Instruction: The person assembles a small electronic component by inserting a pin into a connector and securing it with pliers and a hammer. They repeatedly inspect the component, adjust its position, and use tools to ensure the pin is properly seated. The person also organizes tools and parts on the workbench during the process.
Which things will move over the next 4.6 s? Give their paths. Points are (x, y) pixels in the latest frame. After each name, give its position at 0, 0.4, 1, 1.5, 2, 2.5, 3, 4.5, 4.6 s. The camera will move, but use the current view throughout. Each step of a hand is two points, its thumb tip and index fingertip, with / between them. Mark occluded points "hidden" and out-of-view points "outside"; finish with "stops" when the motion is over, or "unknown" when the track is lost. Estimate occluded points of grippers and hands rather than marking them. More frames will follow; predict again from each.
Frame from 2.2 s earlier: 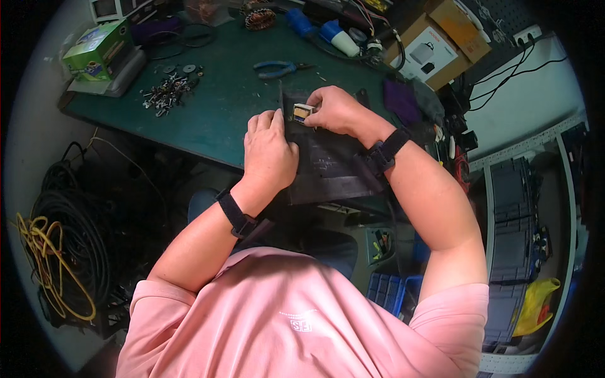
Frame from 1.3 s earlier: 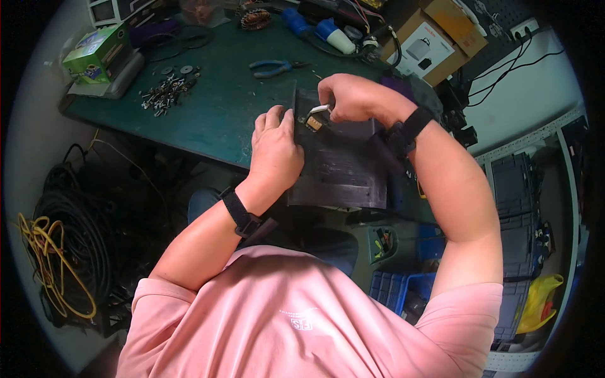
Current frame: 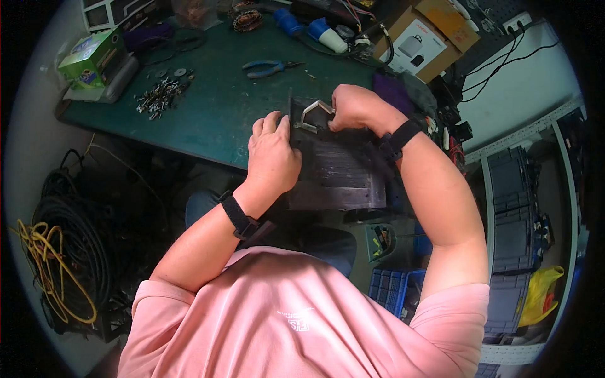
small transformer with yellow coil: (331, 118) (371, 117) (372, 167) (335, 155) (302, 139) (246, 117) (245, 106) (331, 146) (312, 139)
black metal casing panel: (336, 165) (336, 158) (362, 141) (341, 157) (333, 157) (334, 153) (456, 139) hidden hidden
left hand: (286, 149)/(286, 117) (295, 142)/(280, 111) (371, 193)/(365, 160) (337, 174)/(342, 136) (305, 160)/(309, 115) (248, 136)/(251, 97) (232, 121)/(242, 95) (325, 142)/(329, 140) (308, 132)/(313, 130)
right hand: (337, 128)/(344, 116) (372, 125)/(376, 112) (370, 187)/(390, 166) (371, 181)/(386, 172) (376, 183)/(377, 178) (372, 186)/(367, 189) (440, 209)/(423, 190) (378, 297)/(373, 296) (367, 289)/(362, 289)

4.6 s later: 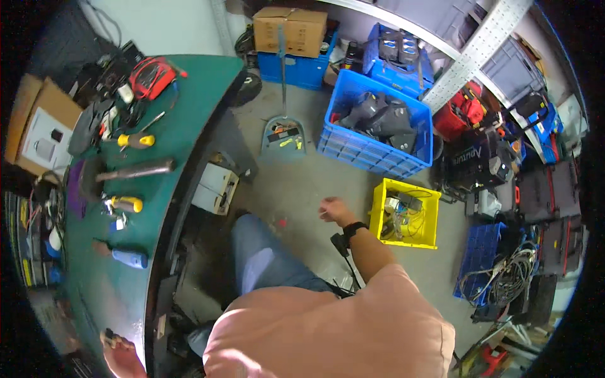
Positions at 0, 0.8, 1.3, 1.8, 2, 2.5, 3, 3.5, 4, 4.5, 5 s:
small transformer with yellow coil: (111, 335) (125, 339) (123, 339) (122, 335) (125, 331) (126, 328) (121, 323) (128, 331) (131, 314) (172, 219) (170, 225)
left hand: (107, 347)/(106, 334) (132, 348)/(120, 332) (128, 346)/(122, 330) (122, 348)/(129, 336) (130, 337)/(136, 330) (129, 330)/(142, 335) (133, 336)/(121, 330) (139, 335)/(122, 328) (137, 330)/(116, 316) (94, 315)/(93, 317) (91, 310)/(89, 311)
right hand: (321, 200)/(321, 204) (148, 308)/(133, 302) (135, 341)/(113, 335) (126, 338)/(118, 330) (126, 335)/(123, 328) (124, 330)/(124, 325) (113, 315)/(121, 321) (127, 335)/(125, 326) (137, 323)/(131, 313) (175, 209)/(171, 217) (175, 210)/(166, 223)

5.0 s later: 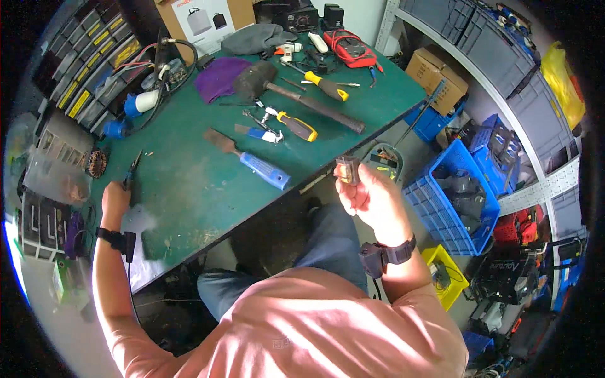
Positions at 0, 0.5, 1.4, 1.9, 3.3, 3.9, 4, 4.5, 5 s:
small transformer with yellow coil: (347, 171) (294, 180) (188, 185) (192, 187) (177, 205) (203, 220) (206, 222) (216, 214) (215, 216)
blue-handled pliers: (130, 176) (159, 209) (174, 221) (175, 214) (168, 222) stops
left hand: (125, 189)/(121, 188) (157, 228)/(151, 224) (190, 243)/(181, 237) (173, 240)/(166, 234) (167, 212)/(178, 199) (182, 225)/(205, 212) (187, 227)/(209, 214) (194, 224)/(217, 223) (213, 233)/(205, 206)
right hand: (367, 164)/(340, 168) (302, 176)/(289, 176) (183, 193)/(196, 177) (193, 196)/(195, 185) (248, 242)/(247, 235) (236, 239)/(226, 209) (225, 236)/(215, 202) (219, 227)/(215, 204) (222, 220)/(218, 215)

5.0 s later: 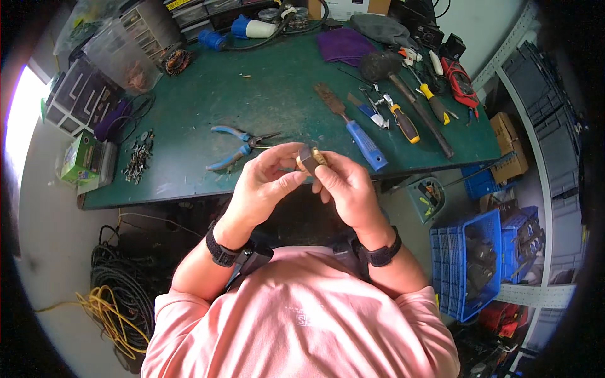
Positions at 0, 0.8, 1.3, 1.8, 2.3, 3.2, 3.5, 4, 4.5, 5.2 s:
small transformer with yellow coil: (310, 161) (309, 159) (305, 170) (311, 175) (316, 183) (324, 178) (319, 181) (317, 179) stops
small dark metal core strip: hidden hidden hidden (290, 180) (290, 195) hidden hidden hidden (283, 189) (281, 191)
left hand: (304, 176)/(302, 147) (304, 171)/(312, 154) (303, 182)/(307, 156) (307, 194)/(310, 159) (306, 193)/(313, 172) (296, 180)/(305, 171) (304, 182)/(310, 176) (304, 184)/(307, 174) (301, 191)/(299, 168) (302, 194)/(297, 170)
right hand: (318, 168)/(310, 161) (335, 153)/(302, 168) (329, 167)/(312, 178) (334, 170)/(307, 179) (331, 179)/(310, 172) (320, 199)/(322, 158) (315, 201)/(319, 162) (315, 195)/(326, 155) (315, 188)/(317, 159) (313, 191)/(319, 160)

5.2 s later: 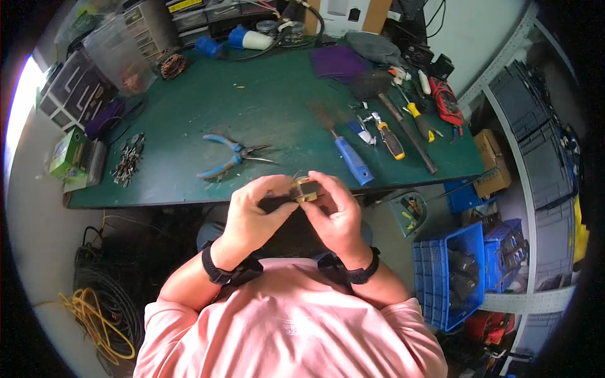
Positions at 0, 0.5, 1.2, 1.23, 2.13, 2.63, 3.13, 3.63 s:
small transformer with yellow coil: (305, 190) (318, 183) (295, 170) (293, 168) (273, 123) (250, 133) (249, 139) (249, 138)
small dark metal core strip: (273, 201) (196, 173) hidden hidden hidden hidden hidden hidden
left hand: (293, 206)/(289, 182) (205, 179)/(200, 163) (247, 170)/(235, 145) (248, 170)/(235, 145) (250, 154)/(246, 148) (233, 166)/(220, 151) (235, 171)/(224, 153) (232, 171)/(224, 158)
right hand: (304, 203)/(311, 173) (319, 195)/(322, 167) (305, 176)/(299, 150) (302, 174)/(296, 148) (268, 115)/(268, 102) (255, 125)/(258, 123) (252, 137)/(255, 129) (251, 134)/(255, 131)

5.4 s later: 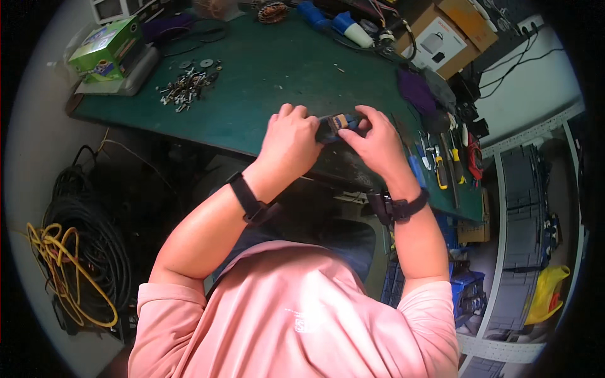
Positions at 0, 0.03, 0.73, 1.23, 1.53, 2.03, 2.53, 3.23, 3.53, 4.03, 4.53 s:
small transformer with yellow coil: (339, 123) (339, 123) (329, 122) (329, 122) (329, 122) (329, 122) (329, 122) (329, 122) (329, 122) (318, 123) (315, 93)
black rubber mallet: (445, 148) (445, 148) (449, 149) (446, 142) (470, 124) (374, 130) (383, 125) (368, 125) (419, 105) (441, 138) (458, 142)
small dark metal core strip: (322, 132) (321, 132) (289, 142) (277, 179) (261, 180) (254, 193) (256, 192) (240, 195) hidden hidden hidden
left hand: (315, 144)/(314, 127) (314, 144)/(313, 127) (300, 142)/(299, 133) (293, 171)/(292, 168) (273, 173)/(272, 168) (269, 186)/(266, 182) (269, 184)/(268, 181) (255, 178)/(252, 174) (289, 155)/(292, 132) (305, 130)/(322, 114) (304, 88)/(304, 92)
right hand: (346, 133)/(360, 114) (351, 134)/(365, 114) (447, 185)/(456, 177) (457, 174)/(462, 170) (472, 179)/(469, 177) (404, 183)/(406, 176) (415, 179)/(414, 175) (401, 179)/(404, 175) (434, 174)/(429, 177) (442, 199)/(435, 203) (459, 186)/(461, 185)

